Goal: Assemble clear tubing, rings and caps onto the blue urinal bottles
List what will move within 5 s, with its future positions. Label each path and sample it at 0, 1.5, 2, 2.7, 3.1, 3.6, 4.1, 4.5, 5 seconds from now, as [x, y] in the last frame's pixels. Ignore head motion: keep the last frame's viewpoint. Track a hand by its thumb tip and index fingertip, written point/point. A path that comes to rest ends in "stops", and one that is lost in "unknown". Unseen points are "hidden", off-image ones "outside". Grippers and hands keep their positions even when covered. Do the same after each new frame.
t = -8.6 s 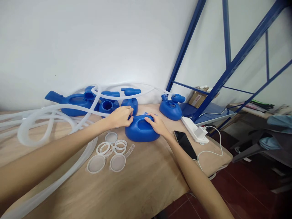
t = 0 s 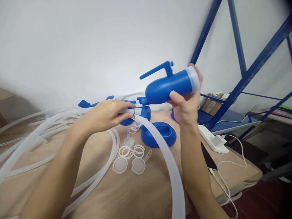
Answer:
blue receiver cup with handle and white cap: [170, 87] [158, 98] [163, 102] [154, 93] [156, 92] [155, 93] stops
clear corrugated tube with cap: [170, 159] [165, 149] [166, 151] [154, 149] [142, 151] [145, 151] [146, 151] [145, 152] [143, 153]
left hand: [133, 113]/[134, 109] [129, 109]/[137, 105] [133, 113]/[138, 109] [131, 98]/[131, 106] [132, 98]/[133, 107] [134, 100]/[128, 112] [133, 99]/[123, 110] [133, 101]/[125, 111] [130, 104]/[125, 99]
right hand: [168, 91]/[186, 65] [162, 103]/[176, 84] [164, 112]/[180, 88] [155, 101]/[172, 84] [157, 99]/[173, 84] [156, 100]/[172, 82] [153, 104]/[168, 85] [153, 104]/[167, 86] [153, 101]/[169, 83]

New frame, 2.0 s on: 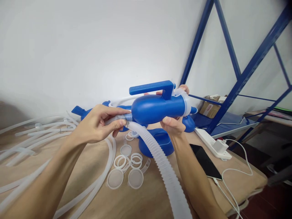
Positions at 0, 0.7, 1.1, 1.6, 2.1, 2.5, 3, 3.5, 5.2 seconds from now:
blue receiver cup with handle and white cap: [159, 109] [150, 98] [151, 98] [150, 99] [148, 100] [147, 101] [149, 100] [143, 110] [189, 150]
clear corrugated tube with cap: [164, 164] [151, 160] [138, 163] [141, 163] [143, 164] [141, 164] [140, 165] [135, 167] [93, 169]
left hand: [127, 121]/[133, 115] [126, 103]/[126, 112] [127, 104]/[129, 113] [128, 106]/[123, 119] [128, 105]/[117, 117] [128, 106]/[120, 118] [125, 110]/[120, 104] [125, 121]/[126, 120] [165, 119]/[138, 123]
right hand: [161, 119]/[177, 93] [150, 107]/[168, 88] [153, 104]/[169, 88] [152, 105]/[169, 87] [149, 110]/[165, 89] [149, 110]/[163, 91] [149, 106]/[165, 88] [153, 121]/[151, 98] [161, 129]/[154, 123]

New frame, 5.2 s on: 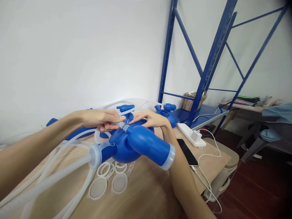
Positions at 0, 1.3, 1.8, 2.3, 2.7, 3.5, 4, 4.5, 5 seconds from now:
blue urinal bottle: [125, 148] [156, 101] [149, 122] [151, 127] [157, 135] [160, 126] stops
blue receiver cup with handle and white cap: [149, 145] [167, 81] [147, 105] [148, 110] [150, 116] stops
clear corrugated tube with cap: [50, 181] [136, 24] [132, 84] [132, 84] [126, 97] stops
blue urinal bottle: hidden [107, 128] [107, 128] [109, 128] [108, 128] [117, 137] [140, 145] [139, 145] [137, 146]
blue receiver cup with handle: hidden [107, 115] [107, 115] [107, 115] [107, 115] [117, 114] [133, 130] [132, 129] [129, 130]
small white ring: hidden [115, 143] [115, 143] [115, 143] [115, 143] hidden hidden [111, 150] [104, 137]
right hand: [135, 129]/[129, 125] [164, 94]/[168, 93] [148, 112]/[152, 110] [149, 120]/[152, 114] [151, 125]/[153, 120] [133, 114]/[131, 103] [142, 138]/[130, 117] [140, 139]/[129, 117] [140, 139]/[129, 119]

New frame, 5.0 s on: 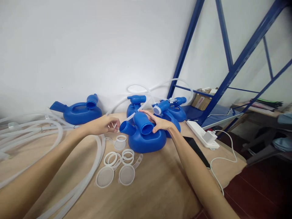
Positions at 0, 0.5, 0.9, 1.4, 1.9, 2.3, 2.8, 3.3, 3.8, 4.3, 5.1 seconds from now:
blue receiver cup with handle: [143, 123] [143, 123] [142, 123] [141, 123] [141, 122] [142, 123] [141, 123] [140, 124] [142, 124] [151, 113] [134, 118]
small white ring: [113, 127] [119, 124] [105, 131] [112, 130] [118, 129] [124, 128] [125, 126] [127, 125] [122, 126] stops
white ring: [121, 138] [121, 138] [121, 138] [121, 138] [121, 138] [121, 138] [121, 138] [121, 138] [121, 138] [112, 122] [129, 118]
left hand: [117, 130]/[118, 128] [128, 130]/[131, 123] [117, 125]/[119, 124] unknown
right hand: [153, 134]/[139, 110] [151, 135]/[139, 110] [150, 135]/[139, 110] [151, 135]/[139, 110] [151, 135]/[139, 110] [150, 135]/[139, 110] [148, 137]/[139, 110] [146, 138]/[137, 113] [143, 138]/[137, 114] [145, 124]/[141, 110] [128, 129]/[133, 118]

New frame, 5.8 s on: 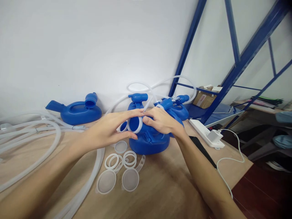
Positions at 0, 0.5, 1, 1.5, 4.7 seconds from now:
blue receiver cup with handle: [140, 123] [141, 127] [142, 124] [146, 116] [144, 119]
small white ring: [123, 127] [124, 122] [125, 119] [125, 117] [125, 120]
white ring: [135, 124] [139, 128] [139, 129] hidden [143, 126]
left hand: [138, 137]/[145, 112] [141, 141]/[152, 114] [138, 135]/[148, 123] [142, 128]/[154, 126] unknown
right hand: [137, 118]/[137, 120] [143, 117]/[143, 125] [150, 131]/[144, 120] [155, 130]/[152, 125] [151, 130]/[145, 123]

